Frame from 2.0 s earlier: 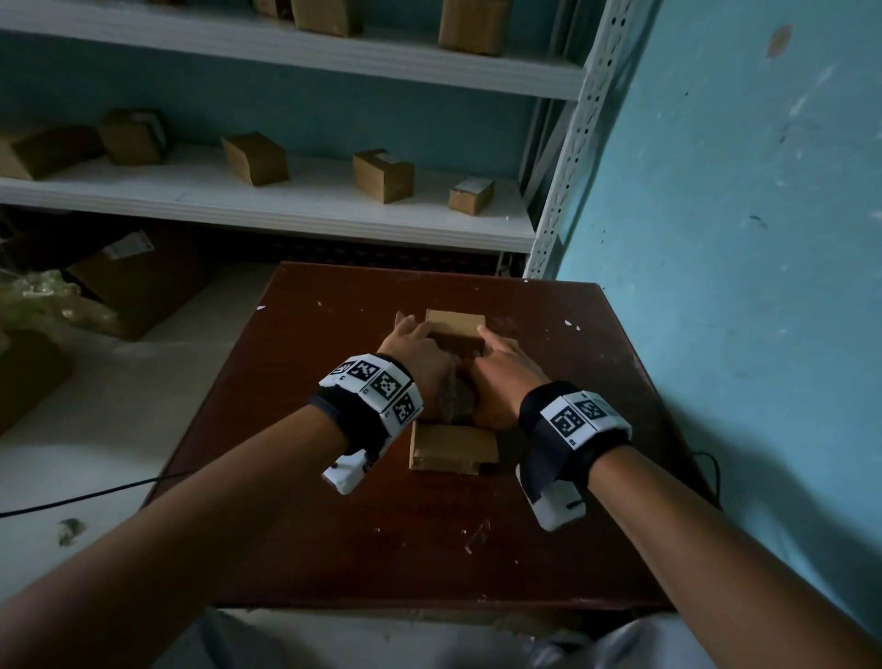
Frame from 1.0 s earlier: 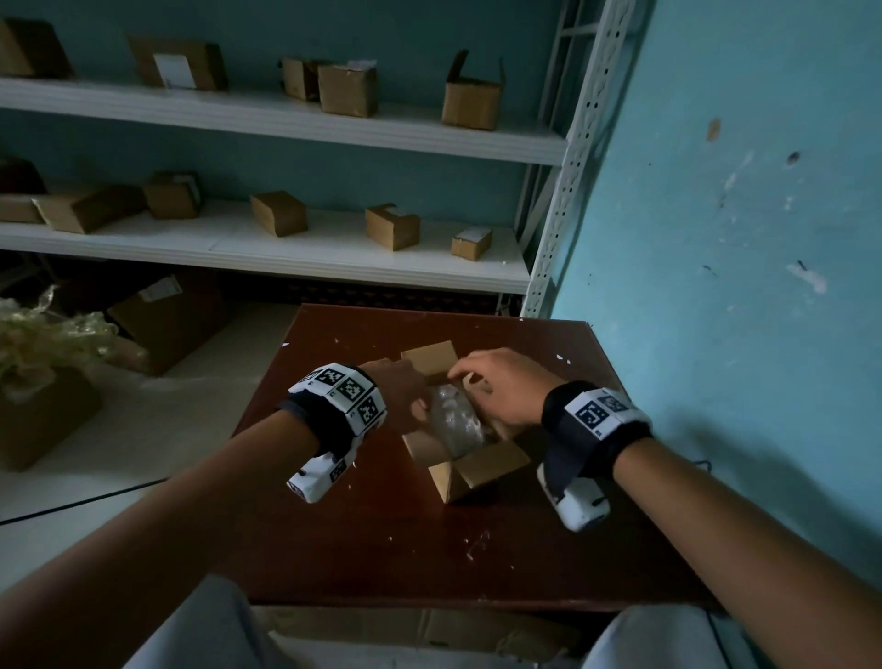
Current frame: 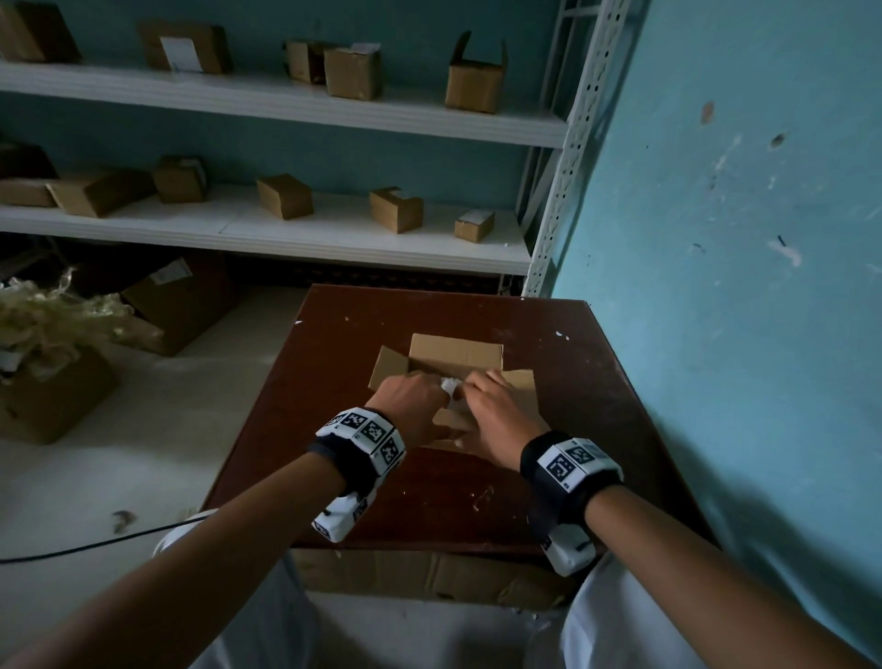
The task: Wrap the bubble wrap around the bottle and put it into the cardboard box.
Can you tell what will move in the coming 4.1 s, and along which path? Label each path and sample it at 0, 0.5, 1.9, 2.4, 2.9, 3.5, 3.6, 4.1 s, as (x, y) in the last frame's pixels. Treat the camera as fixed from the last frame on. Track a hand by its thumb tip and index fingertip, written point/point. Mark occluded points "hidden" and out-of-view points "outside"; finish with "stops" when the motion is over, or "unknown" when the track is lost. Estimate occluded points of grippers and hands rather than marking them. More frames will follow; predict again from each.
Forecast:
left hand: (459, 432)/(446, 407) (441, 429)/(445, 406) (438, 420)/(438, 411) (439, 414)/(434, 414) (437, 423)/(440, 405) (438, 420)/(436, 412) (437, 418)/(432, 414) (439, 428)/(449, 406)
right hand: (453, 435)/(450, 391) (450, 428)/(449, 401) (462, 416)/(463, 409) (460, 416)/(462, 411) (459, 421)/(461, 412) (459, 421)/(465, 418) (459, 421)/(466, 419) (460, 418)/(462, 405)

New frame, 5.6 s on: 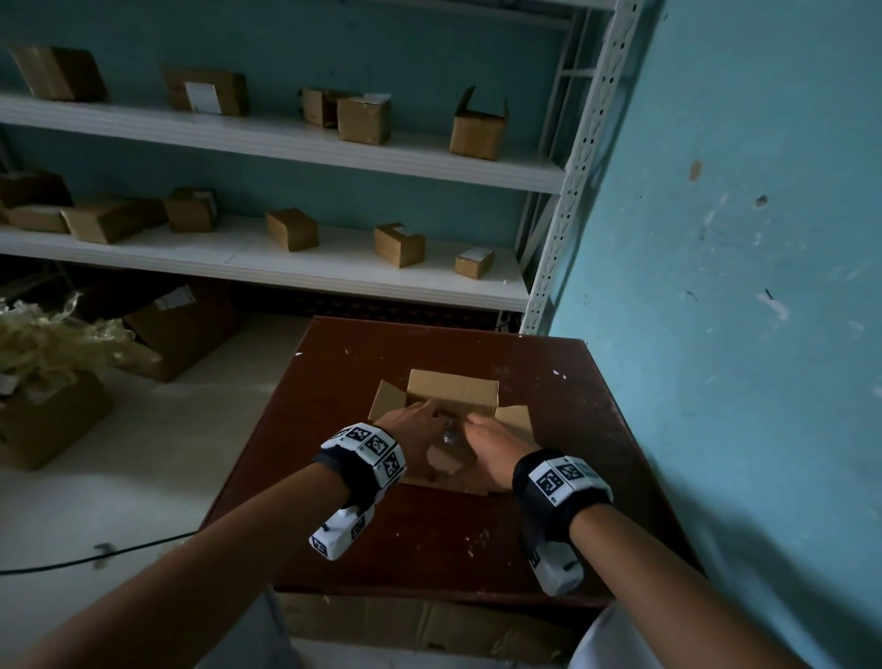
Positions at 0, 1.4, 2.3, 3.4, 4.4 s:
left hand: (441, 474)/(452, 423) (436, 469)/(456, 419) (446, 473)/(450, 423) (447, 470)/(449, 425) (432, 432)/(443, 424)
right hand: (457, 456)/(448, 428) (450, 470)/(451, 431) (441, 476)/(449, 432) (449, 447)/(450, 429) (466, 433)/(469, 431)

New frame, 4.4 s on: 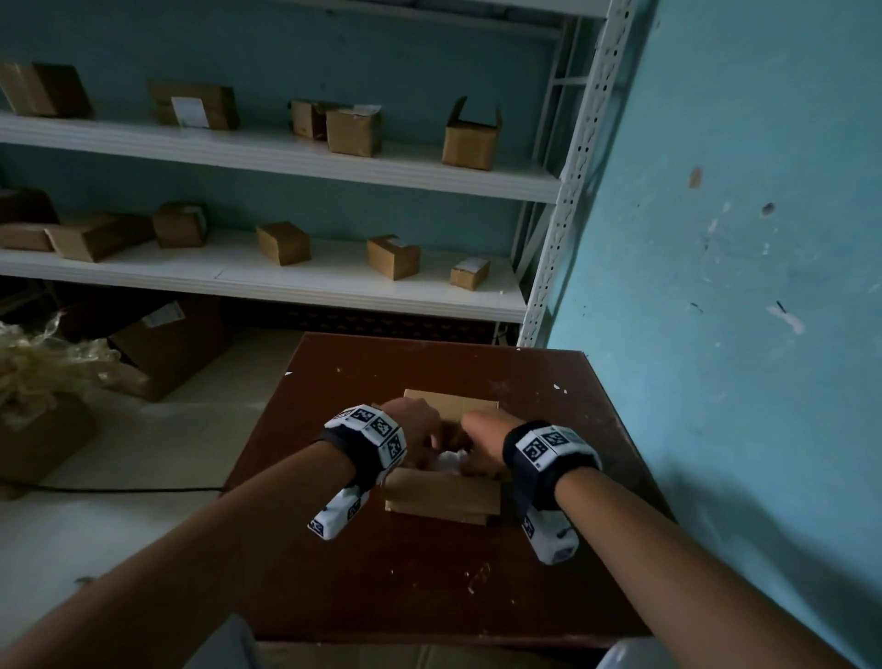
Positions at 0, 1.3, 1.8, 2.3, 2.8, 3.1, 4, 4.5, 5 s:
bubble-wrapped bottle: (448, 461) (451, 454) (445, 438) (442, 442) (440, 441) (434, 434) (425, 429) (421, 432) (417, 440)
left hand: (427, 460)/(439, 449) (441, 461)/(422, 463) (437, 438)/(422, 448) (431, 460)/(432, 453) (421, 449)/(418, 434) (422, 411)/(427, 382) (425, 434)/(426, 424) (416, 433)/(423, 415) (422, 445)/(426, 421)
right hand: (464, 460)/(467, 457) (455, 473)/(461, 463) (453, 444)/(459, 437) (439, 447)/(456, 440) (462, 435)/(460, 425) (438, 428)/(453, 382) (422, 459)/(417, 444) (409, 453)/(410, 442) (399, 462)/(402, 443)

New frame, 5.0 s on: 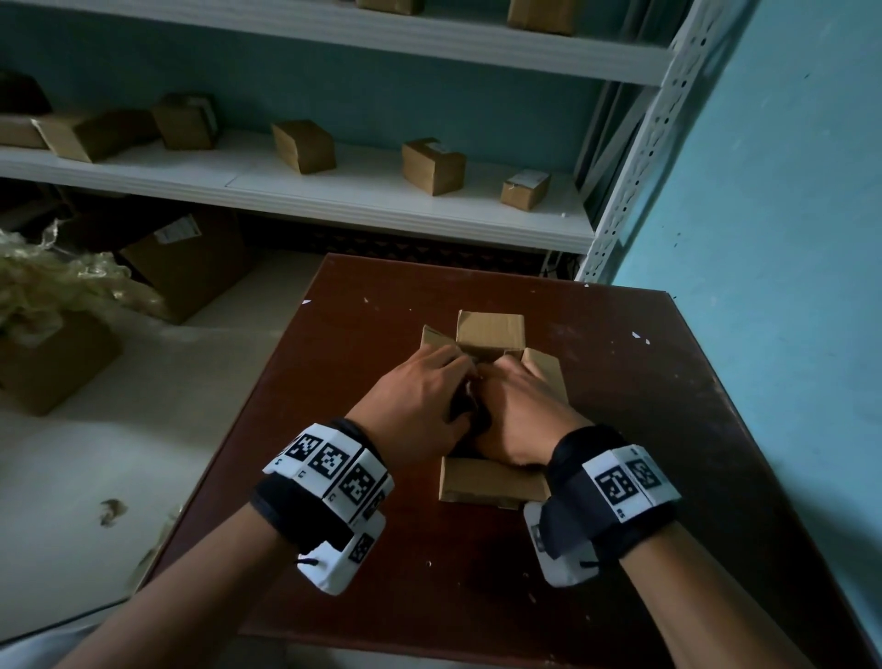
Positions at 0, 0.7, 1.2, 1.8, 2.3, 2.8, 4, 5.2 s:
bubble-wrapped bottle: (470, 403) (482, 403) (483, 407) (500, 417) (498, 412) (499, 410) (492, 424) (494, 433)
left hand: (477, 411)/(482, 377) (477, 406)/(479, 389) (479, 412)/(480, 396) (490, 400)/(490, 382) (477, 436)/(469, 409) (482, 433)/(478, 397) (470, 403)/(473, 385) (492, 419)/(488, 394)
right hand: (444, 430)/(448, 403) (491, 423)/(483, 400) (464, 428)/(465, 403) (523, 417)/(525, 405) (518, 445)/(515, 420) (501, 442)/(496, 412) (504, 438)/(498, 412) (503, 444)/(494, 397)

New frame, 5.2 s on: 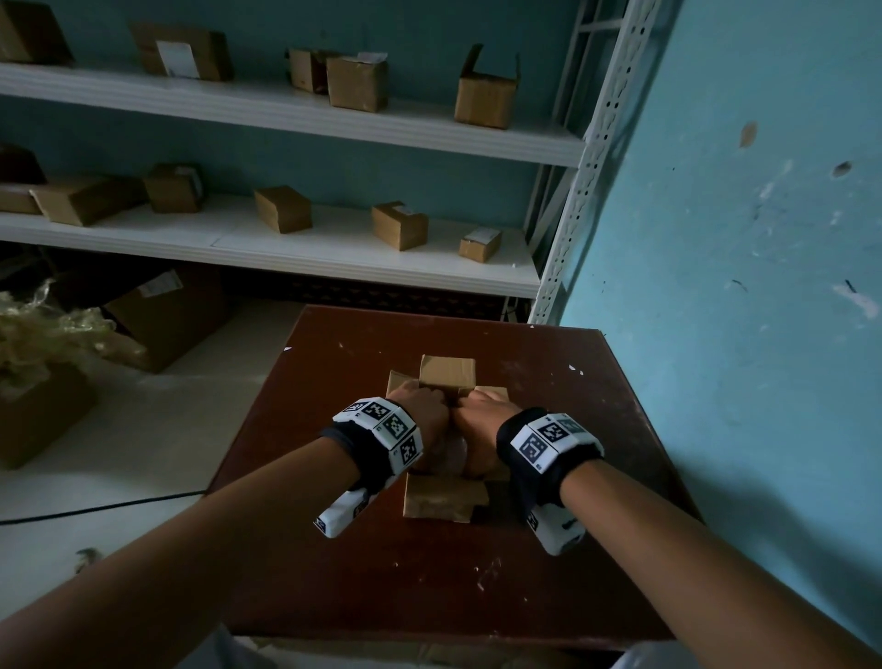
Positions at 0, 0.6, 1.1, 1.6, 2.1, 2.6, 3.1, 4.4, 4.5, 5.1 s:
bubble-wrapped bottle: (446, 451) (446, 450) (450, 442) (449, 439) (447, 440) (444, 445) (443, 447) (451, 437) (452, 440) (472, 450)
left hand: (444, 439)/(442, 419) (438, 435)/(442, 412) (421, 451)/(409, 451) (428, 458)/(418, 451) (433, 437)/(437, 408) (435, 436)/(446, 401) (435, 441)/(440, 415) (417, 459)/(428, 452) (416, 452)/(423, 446) (475, 507)/(465, 466)
right hand: (453, 459)/(447, 422) (441, 436)/(437, 408) (470, 457)/(465, 450) (464, 467)/(460, 464) (468, 442)/(474, 443) (441, 457)/(445, 429) (453, 463)/(450, 424) (478, 490)/(450, 477) (489, 483)/(455, 478) (490, 453)/(470, 443)

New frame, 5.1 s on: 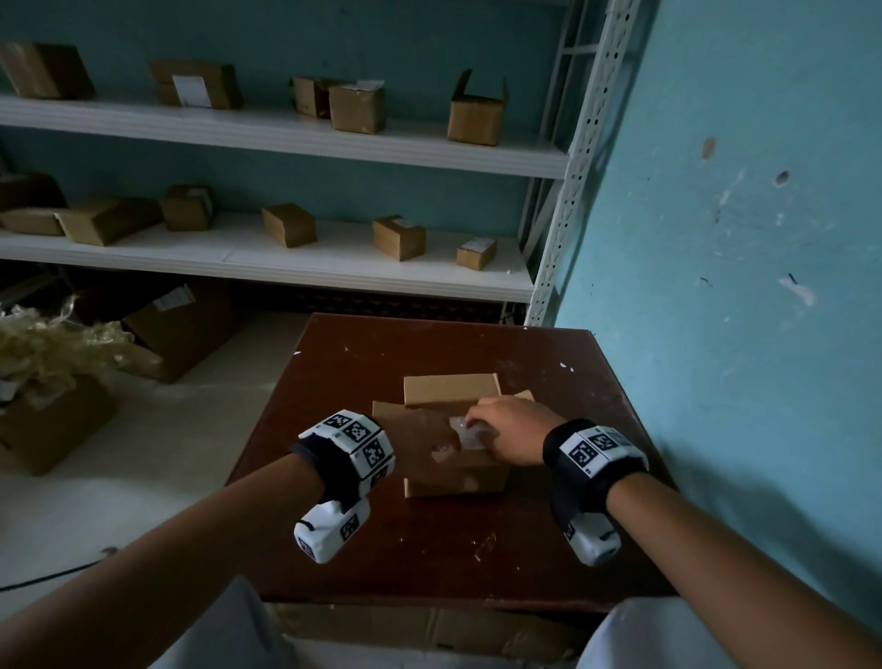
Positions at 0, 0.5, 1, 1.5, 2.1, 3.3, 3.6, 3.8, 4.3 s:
left hand: (468, 480)/(461, 449) (453, 463)/(462, 445) (448, 457)/(445, 452) (438, 465)/(458, 438) (459, 462)/(448, 437) (442, 425)/(443, 415) (445, 425)/(450, 414) (443, 428)/(450, 414) (448, 426)/(445, 421)
right hand: (482, 435)/(465, 428) (468, 475)/(462, 446) (465, 462)/(471, 447) (460, 464)/(459, 432) (468, 436)/(467, 428) (457, 426)/(458, 425) (468, 424)/(461, 421) (470, 424)/(466, 425) (474, 434)/(468, 424)

